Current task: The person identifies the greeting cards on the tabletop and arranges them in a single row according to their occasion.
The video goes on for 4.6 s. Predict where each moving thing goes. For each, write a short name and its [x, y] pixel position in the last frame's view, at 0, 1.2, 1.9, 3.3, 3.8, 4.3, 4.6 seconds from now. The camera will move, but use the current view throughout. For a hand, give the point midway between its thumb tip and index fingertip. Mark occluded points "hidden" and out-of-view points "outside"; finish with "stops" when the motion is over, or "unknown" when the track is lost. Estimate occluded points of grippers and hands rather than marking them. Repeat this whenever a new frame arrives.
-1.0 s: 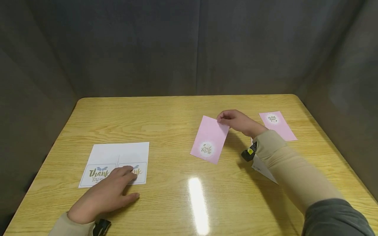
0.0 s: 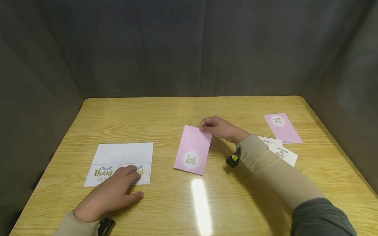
pink greeting card: [193, 149] [176, 158] [170, 162] [166, 166] stops
left hand: [146, 182] [146, 183] [147, 179] [166, 189] stops
right hand: [201, 129] [184, 137] [178, 140] [173, 143] [173, 143] [204, 130] [231, 120]

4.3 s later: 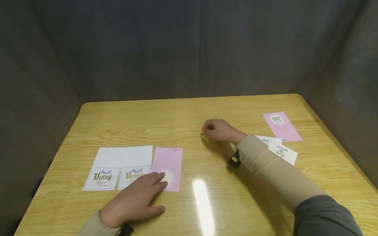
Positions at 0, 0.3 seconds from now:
right hand: [204, 131] [230, 120]

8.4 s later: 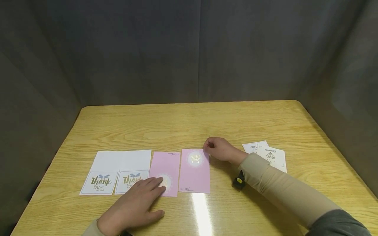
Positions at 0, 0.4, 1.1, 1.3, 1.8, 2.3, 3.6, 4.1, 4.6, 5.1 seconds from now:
left hand: [167, 196] [168, 195] [183, 195] [188, 196] stops
right hand: [205, 148] [204, 148] [204, 148] [204, 148] [204, 148] [206, 147] [238, 135] [247, 140] [253, 143] [259, 147]

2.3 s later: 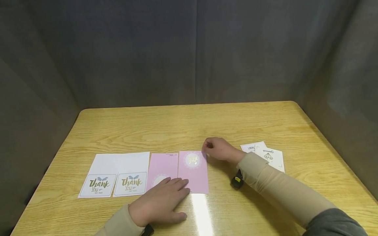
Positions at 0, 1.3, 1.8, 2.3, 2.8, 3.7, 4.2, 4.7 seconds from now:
right hand: [204, 148] [236, 136] [245, 140] [251, 144] [257, 148] [259, 149] [261, 146] [266, 140]

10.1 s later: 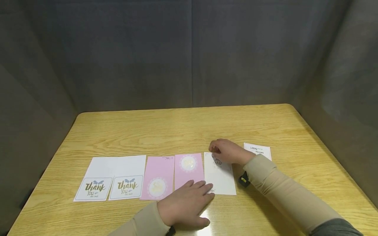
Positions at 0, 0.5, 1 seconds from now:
right hand: [211, 151] [227, 145] [253, 144]

